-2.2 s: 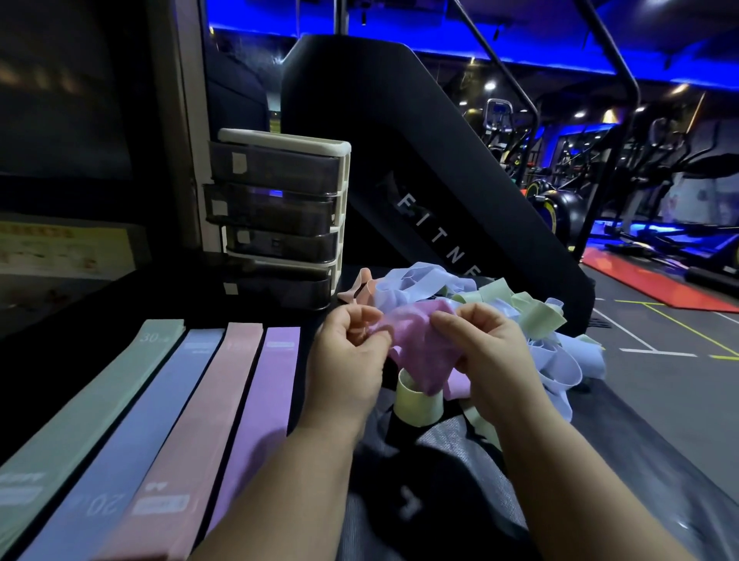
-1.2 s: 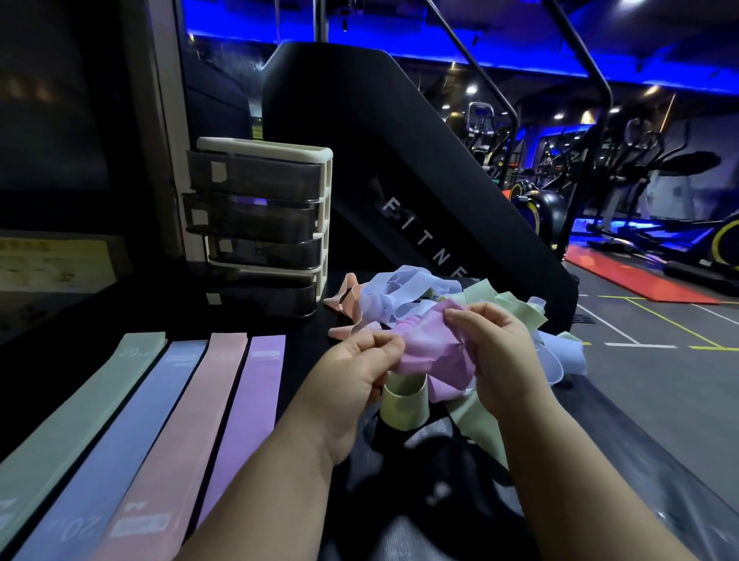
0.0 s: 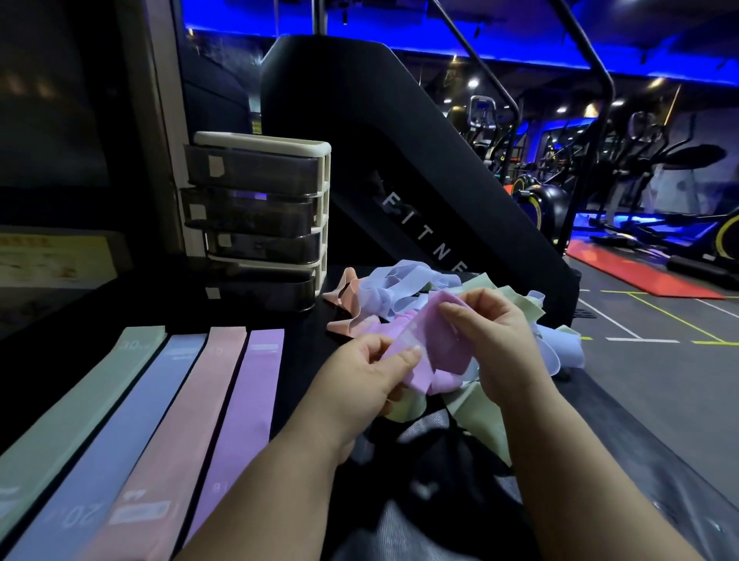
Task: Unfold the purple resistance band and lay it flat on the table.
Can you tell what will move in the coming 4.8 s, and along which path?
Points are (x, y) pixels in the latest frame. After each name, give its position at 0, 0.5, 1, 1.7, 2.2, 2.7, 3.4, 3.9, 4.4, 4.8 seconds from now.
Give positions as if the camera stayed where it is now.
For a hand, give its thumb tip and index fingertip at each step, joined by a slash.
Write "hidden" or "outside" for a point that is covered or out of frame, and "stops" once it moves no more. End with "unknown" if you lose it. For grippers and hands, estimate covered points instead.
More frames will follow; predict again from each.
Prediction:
purple resistance band: (430, 339) (411, 355) (303, 404) (242, 409) (238, 405) (239, 418) (244, 421) (241, 425) (242, 417) (242, 417)
left hand: (417, 349)/(419, 360) (375, 351)/(378, 364) (221, 453)/(202, 485) (205, 462)/(164, 469) (217, 476)/(177, 479) (221, 491)/(192, 481) (225, 502)/(199, 490) (212, 497)/(196, 484) (204, 492)/(200, 483) (330, 438)/(314, 432)
right hand: (440, 307)/(444, 312) (442, 307)/(443, 291) (389, 307)/(380, 300) (284, 327)/(267, 328) (276, 344)/(257, 345) (271, 345)/(250, 339) (271, 344)/(264, 325) (265, 344)/(263, 339) (292, 316)/(281, 308) (406, 322)/(394, 313)

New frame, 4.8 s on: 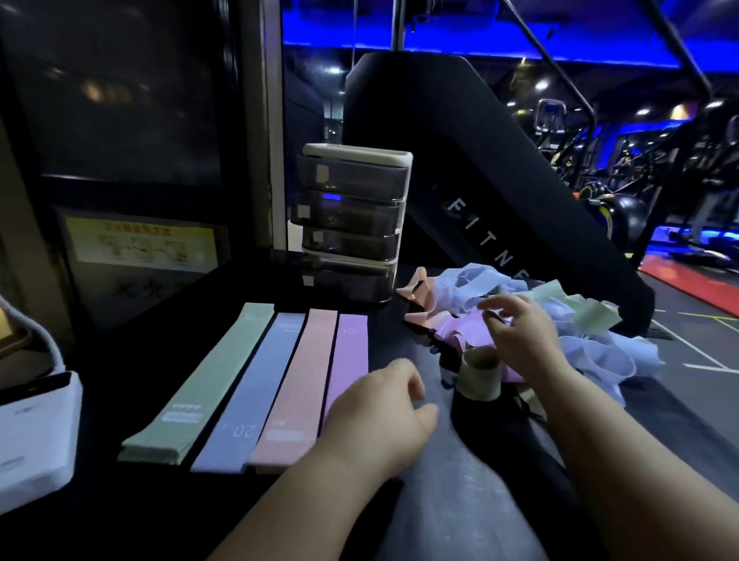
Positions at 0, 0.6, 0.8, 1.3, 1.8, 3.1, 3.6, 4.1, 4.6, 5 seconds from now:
purple resistance band: (468, 331) (482, 325) (482, 325) (485, 321) (521, 320) (512, 327) (508, 345) (505, 342) (503, 371) (549, 357)
left hand: (434, 397)/(420, 391) (467, 332)/(464, 331) (471, 334)/(465, 332) (477, 324)/(458, 303) (505, 309)/(504, 314) (500, 302)/(498, 284) (515, 293)/(518, 264) (476, 263)/(474, 266) (522, 290)/(506, 291) (554, 369)/(556, 351)
right hand: (487, 316)/(475, 307) (489, 340)/(495, 338) (487, 338)/(497, 344) (516, 305)/(515, 315) (539, 292)/(534, 307) (525, 298)/(523, 293) (538, 284)/(538, 293) (547, 305)/(543, 303) (516, 296)/(507, 303) (597, 280)/(592, 286)

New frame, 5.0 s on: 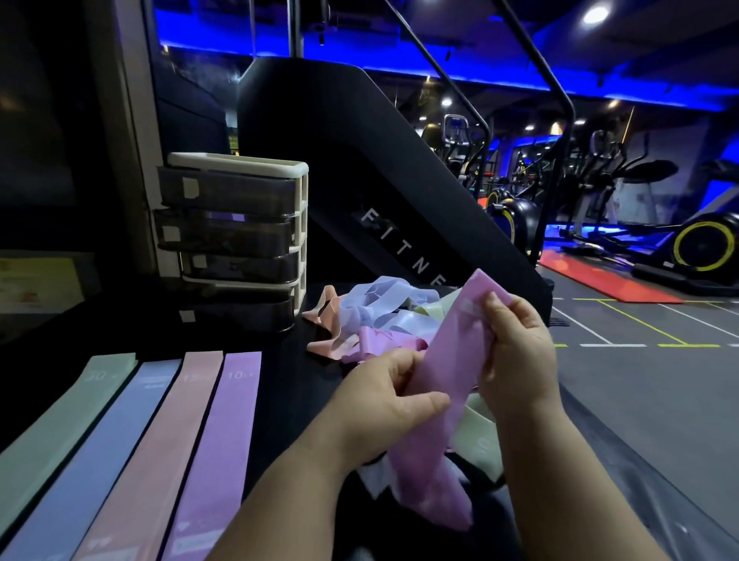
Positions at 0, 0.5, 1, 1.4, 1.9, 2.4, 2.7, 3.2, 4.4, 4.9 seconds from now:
purple resistance band: (445, 387) (416, 363) (393, 378) (424, 350) (413, 340) (412, 338) (434, 344) (444, 345) (336, 386) (246, 436)
left hand: (448, 403)/(449, 382) (403, 346)/(419, 342) (393, 337)/(378, 334) (412, 363)/(384, 355) (381, 362)/(397, 363) (399, 370)/(395, 347) (403, 356)/(411, 336) (413, 376)/(407, 354) (298, 429)/(290, 445) (183, 497)/(170, 523)
right hand: (485, 295)/(480, 303) (480, 314)/(479, 321) (394, 341)/(402, 331) (437, 315)/(438, 313) (438, 315)/(438, 310) (439, 317)/(444, 311) (465, 309)/(470, 301) (473, 309)/(478, 305) (366, 333)/(353, 321) (274, 314)/(285, 300)

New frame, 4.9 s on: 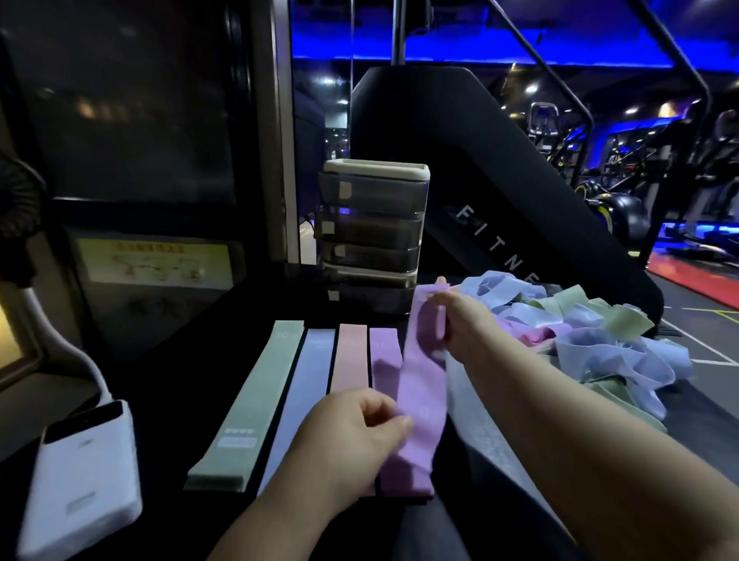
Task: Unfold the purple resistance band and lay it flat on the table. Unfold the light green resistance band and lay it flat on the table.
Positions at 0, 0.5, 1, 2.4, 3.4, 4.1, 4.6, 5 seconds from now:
purple resistance band: (423, 387) (391, 390) (389, 392) (390, 402) (392, 404) (414, 387) stops
light green resistance band: (527, 386) (527, 386) (527, 386) (527, 386) (527, 386) (527, 386) (534, 370) (532, 356)
left hand: (408, 416)/(403, 432) (413, 436)/(383, 420) (397, 434)/(376, 426) (404, 447)/(382, 441) (404, 459)/(394, 438) (518, 405)/(494, 394) (532, 374)/(513, 351) (531, 347)/(533, 344)
right hand: (425, 297)/(430, 286) (390, 323)/(389, 323) (392, 328)/(395, 329) (392, 330)/(396, 329) (378, 341)/(379, 331) (522, 326)/(517, 320) (554, 339)/(552, 335) (533, 353)/(531, 343)

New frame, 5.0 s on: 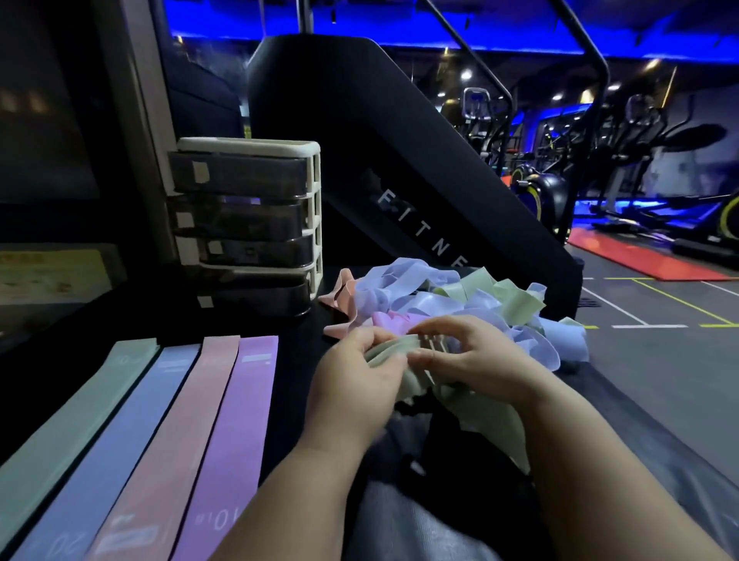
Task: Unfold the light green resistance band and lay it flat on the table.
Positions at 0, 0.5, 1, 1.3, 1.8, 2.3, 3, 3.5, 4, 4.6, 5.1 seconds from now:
light green resistance band: (404, 361) (402, 349) (390, 333) (374, 334) (370, 330) (407, 322) (399, 338) (409, 338) (396, 328) (409, 343) (443, 326)
left hand: (400, 351)/(401, 347) (393, 341)/(379, 327) (405, 321)/(396, 312) (357, 321)/(353, 317) (363, 313)/(360, 307) (393, 319)/(372, 308) (348, 339)/(364, 308) (397, 321)/(405, 328) (399, 333)/(395, 330) (392, 333)/(391, 327) (376, 310)/(357, 311)
right hand: (401, 357)/(408, 343) (411, 335)/(436, 344) (394, 319)/(413, 338) (401, 369)/(409, 331) (368, 367)/(377, 294) (394, 318)/(434, 344) (429, 308)/(415, 325) (408, 318)/(404, 334) (402, 315)/(400, 357) (397, 338)/(401, 312) (499, 268)/(502, 270)

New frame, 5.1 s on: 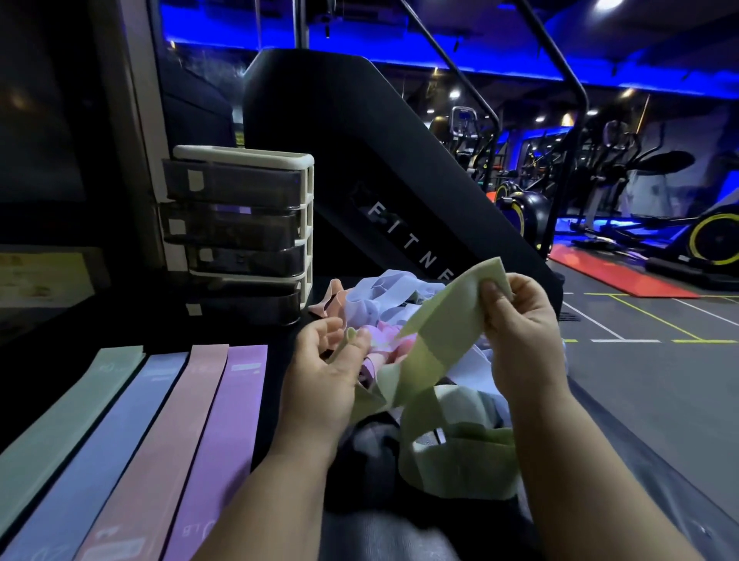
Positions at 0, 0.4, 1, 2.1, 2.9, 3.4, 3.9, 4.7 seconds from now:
light green resistance band: (433, 338) (451, 334) (467, 355) (469, 361) (389, 405) (259, 420) (67, 442) (19, 462)
left hand: (369, 322)/(350, 322) (374, 376)/(369, 348) (398, 361)/(392, 368) (408, 382)/(386, 393) (305, 508)/(289, 508) (160, 531)/(135, 540) outside outside
right hand: (486, 284)/(489, 285) (519, 276)/(518, 277) (558, 289)/(564, 296) (554, 296)/(559, 301) (465, 286)/(465, 289) (334, 313)/(329, 277) (164, 342)/(159, 313) (113, 365)/(121, 340)

